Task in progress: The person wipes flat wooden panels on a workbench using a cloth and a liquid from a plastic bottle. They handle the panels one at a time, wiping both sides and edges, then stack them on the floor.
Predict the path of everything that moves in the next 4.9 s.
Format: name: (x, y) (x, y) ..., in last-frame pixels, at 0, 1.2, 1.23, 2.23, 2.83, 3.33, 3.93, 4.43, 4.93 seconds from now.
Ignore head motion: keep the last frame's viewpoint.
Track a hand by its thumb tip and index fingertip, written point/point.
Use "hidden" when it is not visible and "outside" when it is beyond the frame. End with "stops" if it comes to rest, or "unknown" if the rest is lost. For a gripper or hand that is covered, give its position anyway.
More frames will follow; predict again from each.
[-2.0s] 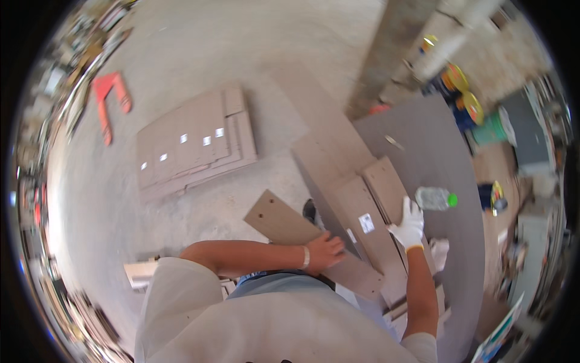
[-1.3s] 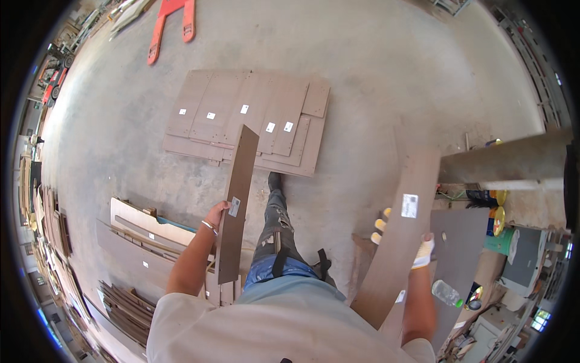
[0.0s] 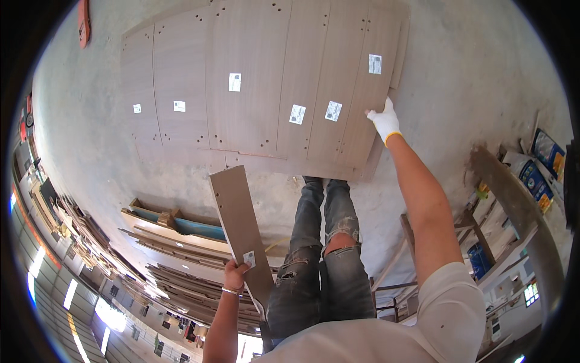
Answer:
pinkish wiping cloth: (436, 323) (436, 323) (436, 323) (436, 323) (436, 323) (436, 323) (436, 323) (436, 323) (442, 309)
narrow brown wooden panel: (243, 238) (181, 150) (176, 143) (131, 90) (131, 103) stops
left hand: (248, 264)/(248, 255) (184, 170)/(178, 167) (178, 161)/(172, 158) (155, 110)/(137, 100) (198, 157)/(194, 135) (295, 259)/(314, 255) (403, 316)/(410, 319) (420, 307)/(432, 304) (398, 324)/(411, 322)
right hand: (367, 109)/(382, 94) (346, 166)/(363, 147) (347, 172)/(363, 154) (281, 235)/(292, 222) (257, 243)/(265, 228) (321, 307)/(328, 299) (326, 308)/(329, 302) (387, 334)/(393, 330) (438, 313)/(440, 310)

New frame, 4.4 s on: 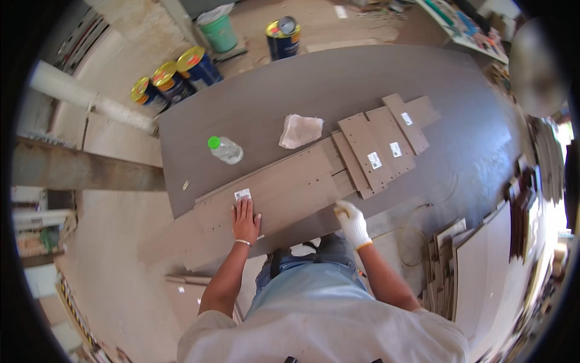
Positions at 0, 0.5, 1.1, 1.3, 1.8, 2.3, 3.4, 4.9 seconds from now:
pinkish wiping cloth: (300, 131) (284, 128) (305, 168) (260, 200) (267, 211) (294, 214) (296, 181) (273, 175)
clear plastic bottle with green cap: (227, 151) (227, 151) (227, 151) (227, 151) (227, 151) (227, 151) (237, 159) (235, 152)
left hand: (258, 216)/(249, 200) (281, 238)/(270, 222) (282, 216)/(277, 193) (233, 193)/(269, 183) (247, 219)/(266, 199) (229, 180)/(227, 173) (239, 162)/(244, 156) (237, 210)/(229, 193)
right hand: (339, 212)/(336, 201) (294, 127)/(291, 124) (347, 167)/(316, 149) (277, 236)/(267, 196) (311, 235)/(286, 213) (303, 220)/(305, 207) (304, 179)/(301, 174) (280, 176)/(279, 169)

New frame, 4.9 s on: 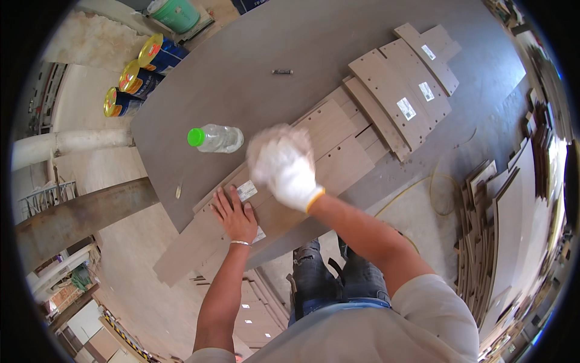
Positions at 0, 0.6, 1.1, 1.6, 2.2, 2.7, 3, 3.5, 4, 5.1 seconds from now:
pinkish wiping cloth: (277, 152) (351, 160) (342, 97) (343, 150) (362, 159) (297, 203) (332, 152) (352, 125) (347, 121) (298, 208)
right hand: (287, 151)/(284, 142) (330, 164)/(326, 150) (326, 123)/(328, 108) (324, 182)/(321, 169) (343, 185)/(346, 173) (302, 205)/(298, 192) (326, 164)/(324, 154) (338, 143)/(340, 126) (341, 147)/(341, 127) (307, 217)/(303, 209)

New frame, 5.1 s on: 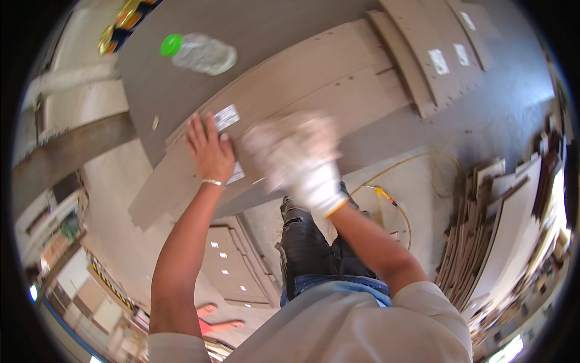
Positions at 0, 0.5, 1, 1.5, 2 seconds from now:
pinkish wiping cloth: (290, 147) (351, 62) (239, 85) (183, 135) (172, 155)
left hand: (224, 133)/(209, 110) (233, 131)/(218, 110) (320, 130)/(306, 102) (326, 118)/(301, 88) (311, 115)/(291, 91)
right hand: (299, 160)/(296, 150) (338, 93)/(330, 70) (265, 109)/(231, 98) (217, 176)/(212, 175) (198, 169)/(191, 174)

